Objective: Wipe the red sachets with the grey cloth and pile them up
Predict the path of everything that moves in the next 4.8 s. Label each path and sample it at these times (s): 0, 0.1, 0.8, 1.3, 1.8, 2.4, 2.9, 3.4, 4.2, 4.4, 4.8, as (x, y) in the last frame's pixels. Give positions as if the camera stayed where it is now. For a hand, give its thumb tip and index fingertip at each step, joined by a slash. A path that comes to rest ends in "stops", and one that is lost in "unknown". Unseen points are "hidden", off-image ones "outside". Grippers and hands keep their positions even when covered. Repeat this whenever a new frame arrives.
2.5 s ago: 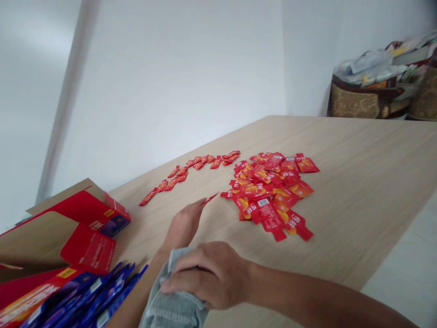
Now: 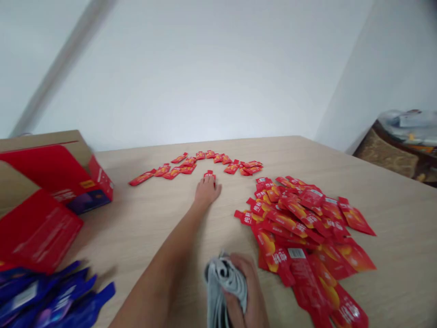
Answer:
grey cloth: (224, 290) (228, 297) (225, 314) (220, 306) outside outside outside outside (165, 316) outside outside
red sachet: (210, 179) (209, 190) outside outside outside outside outside outside outside outside outside
left hand: (219, 186)/(215, 179) (219, 199)/(215, 192) outside outside outside outside outside outside outside outside outside
right hand: (231, 289)/(231, 260) (235, 290)/(234, 261) (227, 307)/(227, 277) (218, 296)/(219, 274) outside outside outside outside (167, 319)/(161, 300) outside outside

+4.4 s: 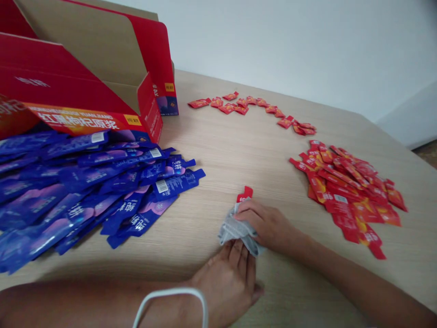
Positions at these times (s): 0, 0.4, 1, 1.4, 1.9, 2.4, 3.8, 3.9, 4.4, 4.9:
grey cloth: (238, 231) (240, 227) (237, 232) (244, 216) (247, 200) (249, 191) (273, 211) (282, 216) (302, 212) (389, 248)
red sachet: (244, 203) (244, 201) (246, 202) (241, 228) (246, 225) (247, 222) (250, 217) (255, 218) (248, 209) (315, 159)
left hand: (265, 288)/(252, 250) (264, 286)/(252, 252) (264, 288)/(251, 254) (264, 287)/(252, 255) (264, 288)/(253, 253) (264, 289)/(254, 253) (262, 265)/(260, 248) (260, 239)/(260, 224) (247, 212)/(247, 211) (317, 165)/(315, 160)
right hand: (247, 220)/(238, 212) (248, 222)/(238, 215) (246, 223)/(236, 216) (250, 212)/(242, 203) (249, 200)/(243, 190) (251, 191)/(245, 180) (277, 209)/(273, 192) (285, 216)/(282, 197) (301, 212)/(306, 191) (371, 250)/(407, 232)

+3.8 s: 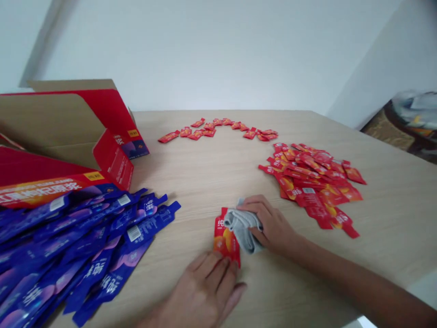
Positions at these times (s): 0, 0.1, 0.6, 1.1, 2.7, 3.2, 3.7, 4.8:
grey cloth: (243, 227) (249, 231) (262, 221) (308, 240) (271, 203) (287, 196) (304, 189) (257, 215)
red sachet: (226, 240) (229, 240) (227, 230) (269, 167) hidden hidden hidden hidden
red sachet: (250, 134) (250, 134) (250, 134) (250, 134) (250, 134) (251, 131) hidden (237, 246)
left hand: (243, 288)/(240, 269) (237, 261)/(235, 244) (226, 233)/(227, 232) (270, 172)/(270, 166) (256, 151)/(253, 144) (256, 137)/(252, 132) unknown
right hand: (247, 223)/(238, 208) (252, 229)/(244, 212) (263, 221)/(260, 201) (303, 245)/(310, 223) (268, 213)/(275, 191) unknown

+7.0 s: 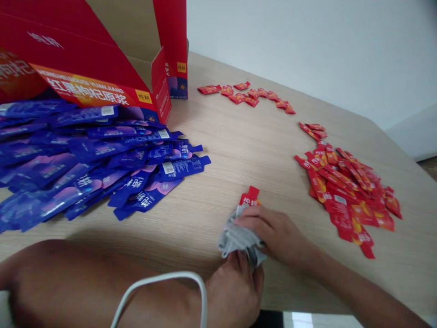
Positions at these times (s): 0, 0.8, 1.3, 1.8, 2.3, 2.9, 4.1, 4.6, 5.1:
grey cloth: (241, 238) (253, 186) (252, 187) (250, 195) (244, 221) (244, 225) (301, 209) (343, 228) (417, 204)
red sachet: (249, 206) (246, 219) (246, 218) (246, 221) (239, 230) (239, 232) (234, 210) (268, 220) (406, 143)
left hand: (259, 294)/(254, 259) (259, 283)/(258, 254) (258, 283)/(259, 256) (255, 281)/(258, 257) (255, 285)/(259, 262) (256, 284)/(260, 261) (236, 212)/(244, 193) (288, 191)/(292, 179) (404, 152)/(398, 148)
right hand: (252, 226)/(239, 215) (259, 190)/(250, 179) (259, 192)/(250, 181) (255, 196)/(246, 185) (248, 218)/(237, 209) (249, 217)/(237, 208) (299, 213)/(309, 190) (334, 228)/(355, 205) (408, 238)/outside

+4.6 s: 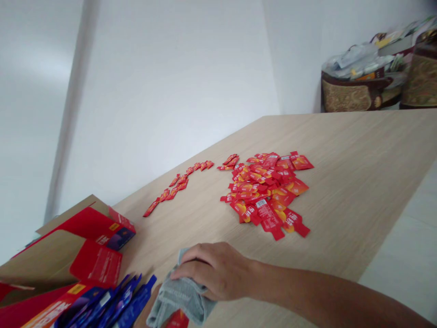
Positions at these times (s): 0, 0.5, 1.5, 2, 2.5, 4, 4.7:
grey cloth: (180, 296) (183, 252) (182, 271) (193, 247) (200, 229) (205, 261) (187, 304)
red sachet: (178, 320) (238, 156) hidden hidden hidden hidden hidden
red sachet: (225, 168) (225, 168) (225, 168) (228, 167) (223, 172) (194, 297) (194, 325)
left hand: (197, 262)/(197, 247) (241, 161)/(242, 158) (213, 197)/(210, 191) (226, 171)/(224, 166) (222, 179)/(218, 176) outside outside
right hand: (188, 294)/(173, 275) (189, 279)/(174, 265) (191, 280)/(177, 258) unknown

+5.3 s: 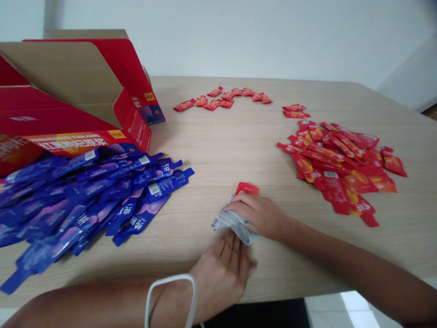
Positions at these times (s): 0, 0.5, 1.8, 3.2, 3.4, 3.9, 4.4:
grey cloth: (233, 222) (232, 222) (248, 180) (266, 167) (267, 171) (255, 189) (253, 197)
red sachet: (244, 196) (244, 197) (241, 206) (263, 197) (270, 195) (418, 98) hidden
left hand: (252, 269)/(246, 245) (252, 268)/(245, 244) (251, 267)/(245, 242) (238, 209)/(237, 196) (228, 203)/(232, 199) (332, 111)/(335, 105) (337, 146)/(351, 138)
right hand: (240, 215)/(227, 209) (240, 215)/(226, 208) (253, 180)/(244, 170) (268, 165)/(266, 153) (268, 167)/(266, 158) (260, 183)/(255, 177) (251, 180)/(243, 176)

